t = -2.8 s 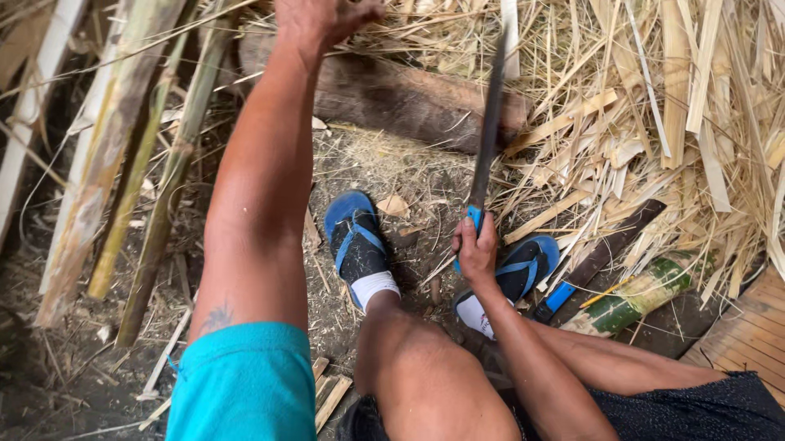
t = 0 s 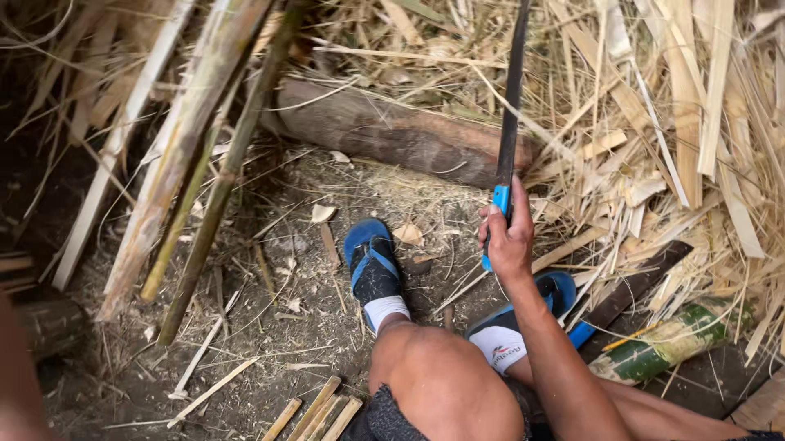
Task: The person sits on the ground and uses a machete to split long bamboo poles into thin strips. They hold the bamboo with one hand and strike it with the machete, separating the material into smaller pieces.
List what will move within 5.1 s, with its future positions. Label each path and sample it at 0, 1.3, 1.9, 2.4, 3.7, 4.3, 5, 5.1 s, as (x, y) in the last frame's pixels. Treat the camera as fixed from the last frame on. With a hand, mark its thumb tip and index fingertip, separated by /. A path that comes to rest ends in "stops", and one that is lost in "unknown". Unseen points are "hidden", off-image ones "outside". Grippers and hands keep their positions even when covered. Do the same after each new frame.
machete with blue handle: (509, 129) (476, 187) (477, 197) (467, 210) (503, 166) (501, 172) (452, 157) (392, 238)
long bamboo strip: (239, 147) outside outside outside (439, 126) (456, 160) stops
left hand: (90, 37)/(95, 39) outside (128, 213)/(90, 213) (101, 250)/(39, 247) (367, 204)/(372, 213) (376, 256)/(381, 261) (385, 252)/(388, 266) (387, 249)/(390, 264)
right hand: (493, 211)/(511, 179) (482, 229)/(489, 230) (481, 234)/(486, 240) (468, 239)/(482, 231) (496, 228)/(493, 236) (498, 236)/(514, 223) (482, 221)/(502, 216) (455, 253)/(475, 240)

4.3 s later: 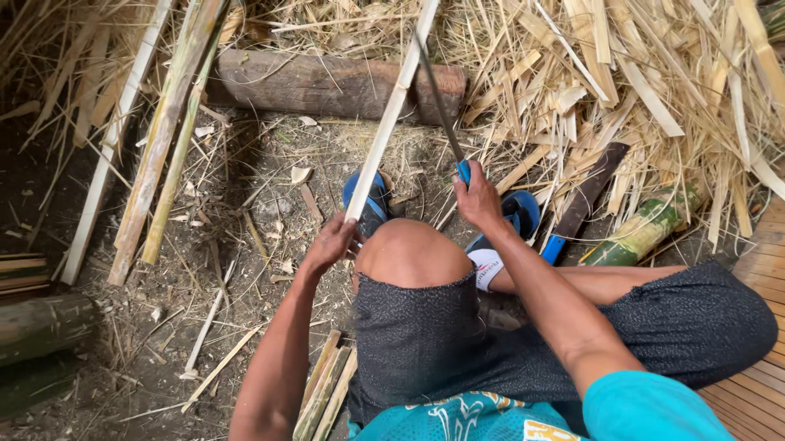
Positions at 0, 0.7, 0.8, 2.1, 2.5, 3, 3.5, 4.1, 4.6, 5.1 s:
machete with blue handle: (444, 120) (399, 116) (362, 199) (351, 128) (394, 80) (354, 149) (385, 86) (421, 64) (373, 146) (409, 65)
long bamboo strip: (395, 104) (398, 110) (399, 108) (395, 84) (346, 172) (351, 190) (343, 185) (356, 196) (368, 189) (344, 190)
left hand: (350, 217)/(357, 224) (358, 214)/(365, 228) (360, 210)/(366, 225) (360, 196)/(345, 202) (346, 206)/(326, 204) (320, 266)/(307, 268) (352, 218)/(326, 213) (350, 239)/(326, 230) (374, 182)/(365, 175) (333, 226)/(318, 227)
right hand: (455, 177)/(467, 164) (437, 166)/(455, 160) (420, 201)/(437, 188) (408, 152)/(429, 138) (412, 108)/(430, 113) (401, 164)/(420, 150) (432, 124)/(451, 129) (454, 101)/(465, 95) (436, 157)/(454, 144) (444, 108)/(464, 108)

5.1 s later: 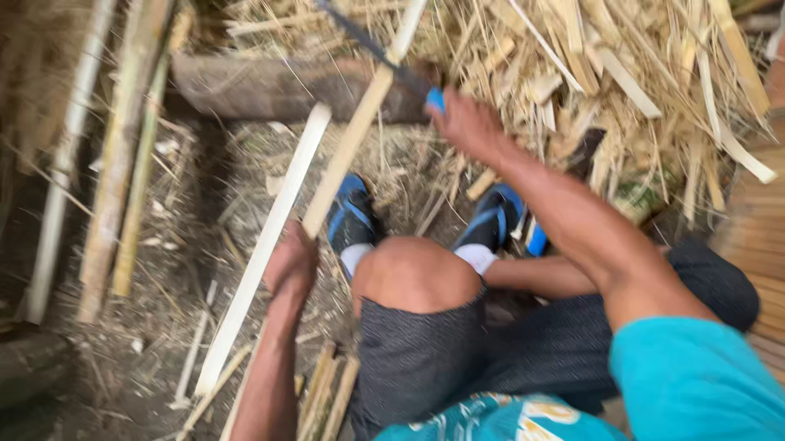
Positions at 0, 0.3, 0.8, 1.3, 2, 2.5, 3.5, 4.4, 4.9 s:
machete with blue handle: (386, 61) (445, 40) (419, 55) (411, 66) (368, 85) (351, 85) (422, 50) (441, 115) (432, 123)
long bamboo strip: (325, 196) (331, 199) (330, 199) (332, 186) (316, 205) (299, 214) (298, 251) (303, 269) (303, 269)
short pale bamboo offcut: (264, 245) (222, 313) stops
long pale bamboo offcut with node: hidden hidden hidden hidden hidden hidden (316, 110) (271, 185) (233, 321)
left hand: (317, 235)/(300, 236) (299, 289)/(281, 285) (284, 313)/(260, 310) (364, 153)/(351, 154) (296, 280)/(287, 279) (270, 316)/(270, 319) (316, 243)/(300, 238) (233, 322)/(231, 307) (234, 371)/(211, 359)
right hand: (426, 106)/(446, 105) (478, 79)/(502, 78) (465, 98)/(486, 93) (444, 127)/(467, 100) (406, 112)/(430, 102) (395, 140)/(417, 127) (432, 99)/(443, 109) (430, 180)/(443, 185) (383, 218)/(398, 216)

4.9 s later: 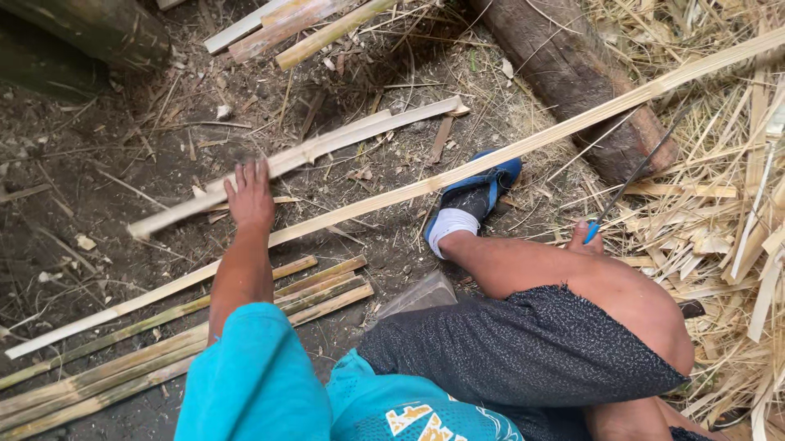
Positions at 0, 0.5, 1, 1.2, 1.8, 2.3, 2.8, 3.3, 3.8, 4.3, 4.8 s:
machete with blue handle: (628, 181) (638, 180) (626, 184) (641, 181) (659, 160) (548, 166) (516, 159) (562, 163) (556, 156) (551, 153) (534, 159)
long bamboo strip: (417, 189) (417, 189) (417, 189) (417, 189) (498, 160) (520, 163) (499, 170) (468, 154) (495, 161) stops
short pale bamboo offcut: (300, 149) (288, 162) hidden hidden hidden hidden hidden hidden hidden hidden hidden
long pale bamboo offcut with node: (300, 157) (344, 141) hidden hidden hidden hidden hidden hidden hidden hidden hidden
left hand: (264, 192)/(258, 166) (275, 180)/(269, 172) unknown
right hand: (500, 206)/(508, 215) (474, 218)/(483, 225) (570, 238)/(574, 247) (578, 230)/(585, 238) (631, 215)/(637, 225) (558, 206)/(577, 207) (574, 204)/(595, 207) (605, 207)/(610, 216) (568, 206)/(583, 211) (575, 198)/(591, 207) (566, 212)/(582, 219)

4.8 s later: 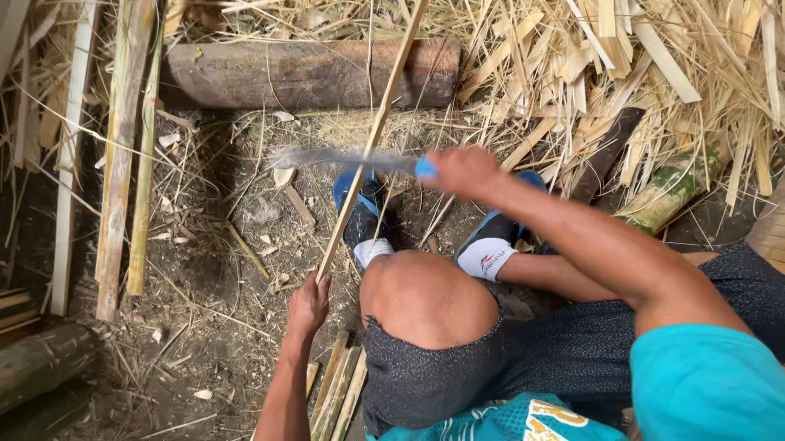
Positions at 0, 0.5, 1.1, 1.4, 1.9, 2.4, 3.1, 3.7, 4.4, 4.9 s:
machete with blue handle: (368, 162) (375, 166) (397, 91) outside (390, 154) (419, 49) (412, 124) (405, 91) (461, 131) (369, 19)
long bamboo strip: (353, 190) (351, 181) (344, 195) (341, 198) (333, 221) (327, 214) (330, 201) (330, 200) (285, 212) (302, 218)
left hand: (325, 278)/(324, 285) (327, 269)/(331, 280) (339, 221)/(343, 227) (338, 228)/(338, 233) (331, 243)/(326, 233) (341, 214)/(320, 196) (319, 248)/(311, 232) (317, 254)/(317, 248) (314, 259)/(307, 249) (290, 239)/(301, 225)
right hand: (430, 172)/(450, 159) (438, 162)/(461, 152) (440, 131)/(461, 118) (505, 57)/(512, 73) (451, 168)/(459, 150) (452, 112)/(469, 109) (473, 126)/(494, 112) (443, 133)/(458, 124) (459, 138)/(460, 152) (430, 88)/(440, 55)

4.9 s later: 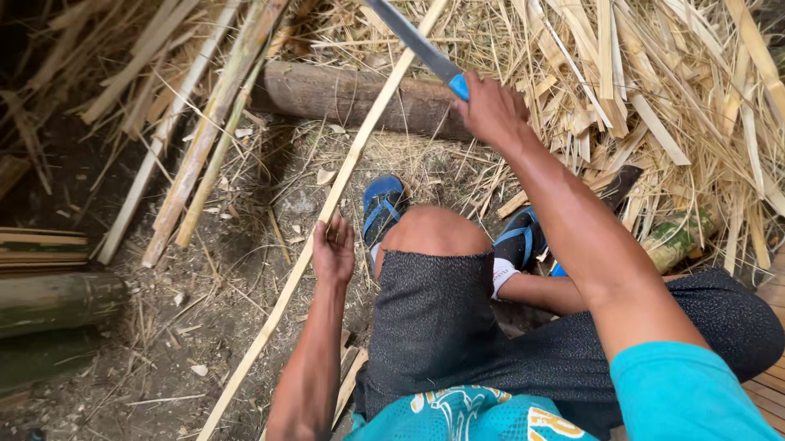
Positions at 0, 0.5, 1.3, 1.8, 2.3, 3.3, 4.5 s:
machete with blue handle: (423, 49) (429, 91) (472, 112) (469, 94) (384, 170) (372, 206) (389, 177)
long bamboo strip: (331, 206) (188, 171) (387, 128) (388, 113) (391, 146) (385, 139) (390, 147)
left hand: (316, 224)/(327, 215) (226, 167)/(187, 130) (365, 201)/(349, 210) (362, 183)/(359, 183) (363, 208)/(360, 215) (323, 274)/(323, 280) (351, 215)/(346, 221)
right hand: (461, 107)/(472, 85) (459, 164)/(461, 131) (465, 176)/(479, 175) (478, 157)/(487, 160) (429, 197)/(446, 184) (429, 186)/(445, 179) (448, 181)/(463, 170)

